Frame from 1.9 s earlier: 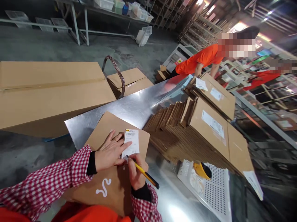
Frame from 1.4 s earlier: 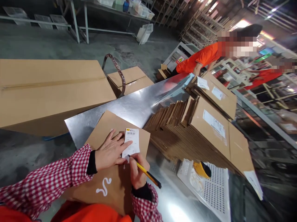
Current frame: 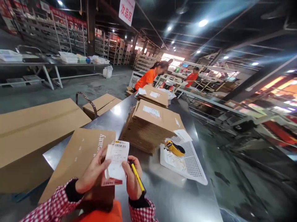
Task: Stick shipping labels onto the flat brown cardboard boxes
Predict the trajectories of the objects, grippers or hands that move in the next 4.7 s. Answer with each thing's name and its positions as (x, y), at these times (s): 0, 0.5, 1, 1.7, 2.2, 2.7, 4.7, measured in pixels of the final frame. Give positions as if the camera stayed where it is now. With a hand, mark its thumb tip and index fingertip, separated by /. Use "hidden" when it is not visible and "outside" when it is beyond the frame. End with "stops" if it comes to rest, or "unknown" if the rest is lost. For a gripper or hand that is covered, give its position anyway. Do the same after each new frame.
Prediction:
yellow utility knife: (137, 177) (163, 204) hidden hidden hidden hidden hidden
strip of white shipping labels: (116, 162) (131, 177) (138, 201) outside outside outside outside
left hand: (111, 159)/(108, 145) (124, 170)/(124, 163) (139, 192)/(137, 184) outside/(132, 220) outside outside (48, 197)/(52, 196)
right hand: (124, 162)/(127, 159) (146, 185)/(145, 182) (179, 156)/(179, 157) (142, 219)/(138, 221) (115, 216)/(108, 217) (52, 205)/(51, 201) outside

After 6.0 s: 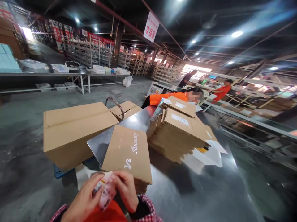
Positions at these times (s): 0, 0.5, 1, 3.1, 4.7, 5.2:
strip of white shipping labels: (105, 188) (99, 202) (116, 195) (123, 178) (124, 181) (121, 179)
flat brown cardboard box: (129, 152) (129, 152) (129, 152) (176, 199) (166, 195) (166, 195)
white shipping label: hidden (118, 154) (128, 163) (180, 186) hidden (188, 175)
left hand: (104, 185)/(107, 177) (105, 182)/(110, 175) (124, 179)/(128, 174) (123, 172)/(121, 181) (122, 175)/(122, 181) (117, 173)/(117, 181)
right hand: (110, 174)/(108, 177) (128, 168)/(123, 167) (134, 154)/(129, 158) (182, 195)/(182, 190) (132, 137)/(133, 131) (137, 136)/(139, 133)

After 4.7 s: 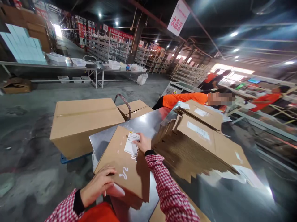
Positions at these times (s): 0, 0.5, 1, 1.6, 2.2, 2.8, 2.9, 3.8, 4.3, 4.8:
strip of white shipping labels: (115, 190) (112, 187) (109, 196) (107, 195) (94, 174) (88, 178) (90, 176) (89, 194) (105, 193) (85, 171)
flat brown cardboard box: (125, 162) (127, 159) (142, 174) outside stops
white shipping label: (132, 143) (131, 143) (144, 156) outside stops
white shipping label: hidden hidden hidden hidden hidden hidden hidden hidden (145, 165) (131, 145)
white label backing paper: hidden hidden hidden hidden hidden hidden hidden (75, 177) (75, 173) (63, 170)
left hand: (114, 183)/(113, 189) (109, 179)/(108, 188) (105, 191)/(105, 192) (105, 191)/(109, 193) (70, 187)/(76, 175) (78, 194)/(86, 183) (79, 189)/(88, 183) (90, 192)/(92, 191) (90, 185)/(98, 186) (89, 186)/(99, 180)
right hand: (134, 141)/(136, 134) (139, 141)/(143, 137) (170, 196)/(167, 189) outside/(111, 190) (97, 179)/(97, 170) (93, 166)/(95, 161) (95, 168)/(96, 162) (97, 193)/(95, 189) (150, 155)/(155, 148) (130, 145)/(136, 135)

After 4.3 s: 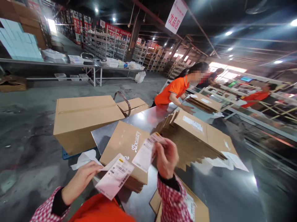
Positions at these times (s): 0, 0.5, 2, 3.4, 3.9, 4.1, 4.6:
strip of white shipping labels: (113, 176) (94, 158) (93, 195) hidden outside outside outside
white shipping label: (147, 152) (132, 138) (136, 137) stops
white label backing paper: (84, 160) (74, 157) (77, 165) outside hidden hidden hidden
left hand: (99, 170)/(105, 170) (98, 170)/(106, 166) (102, 184)/(100, 191) unknown
right hand: (151, 143)/(155, 137) (131, 137)/(136, 129) (113, 194)/(108, 185) unknown

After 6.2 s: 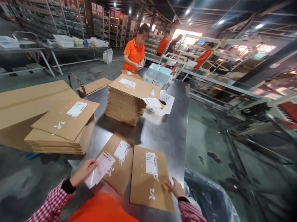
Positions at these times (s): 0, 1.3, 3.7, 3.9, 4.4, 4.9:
strip of white shipping labels: (100, 168) (108, 168) (91, 177) (79, 185) (8, 204) outside
flat brown cardboard box: (150, 178) (151, 174) (138, 165) (119, 164) (118, 158) (118, 158)
white shipping label: (151, 163) (151, 162) (143, 151) (120, 151) (115, 146) (115, 146)
white shipping label: hidden (112, 164) (114, 129) stops
left hand: (100, 162)/(98, 168) (105, 163)/(106, 157) (92, 162)/(95, 162) (83, 166)/(87, 163) outside outside
right hand: (165, 172)/(168, 173) (123, 168)/(125, 170) (154, 178)/(149, 179) (129, 178)/(132, 167) (7, 211)/(12, 205) outside

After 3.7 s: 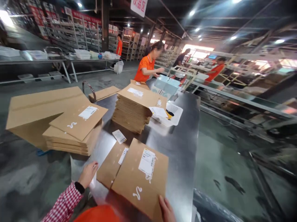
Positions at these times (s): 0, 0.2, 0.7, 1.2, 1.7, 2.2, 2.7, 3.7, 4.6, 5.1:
strip of white shipping labels: (94, 179) (84, 183) (26, 188) outside (3, 154) (30, 141) (40, 139) (54, 138) (48, 143) (35, 128)
flat brown cardboard box: (142, 176) (122, 172) (121, 165) (121, 165) (121, 165) (121, 165) hidden hidden hidden hidden
flat brown cardboard box: (80, 118) (80, 118) (80, 118) (80, 118) (80, 118) (79, 118) (116, 160) (88, 139) stops
flat brown cardboard box: hidden hidden hidden hidden hidden hidden (75, 121) (75, 121) (76, 123) (116, 154)
white shipping label: (147, 162) (124, 158) (119, 152) (119, 152) (119, 152) (119, 152) hidden hidden hidden hidden
white shipping label: (88, 112) (88, 112) (88, 112) (88, 112) (88, 112) (89, 112) (120, 147) hidden hidden hidden
white shipping label: hidden hidden hidden hidden hidden hidden hidden (83, 105) (82, 112) (120, 141)
left hand: (97, 164)/(99, 165) (89, 164)/(92, 163) outside/(5, 148) outside outside/(12, 146) (28, 137)/(33, 144) (42, 133)/(47, 136) (42, 133)/(50, 133) (51, 135)/(52, 141) (30, 126)/(41, 127)
right hand: (157, 192)/(152, 192) (131, 186)/(135, 176) (25, 192)/(27, 189) outside outside/(3, 161) (87, 126)/(92, 127) (130, 168)/(134, 168) (82, 102)/(88, 101) (95, 117)/(100, 119) (123, 148)/(128, 149)

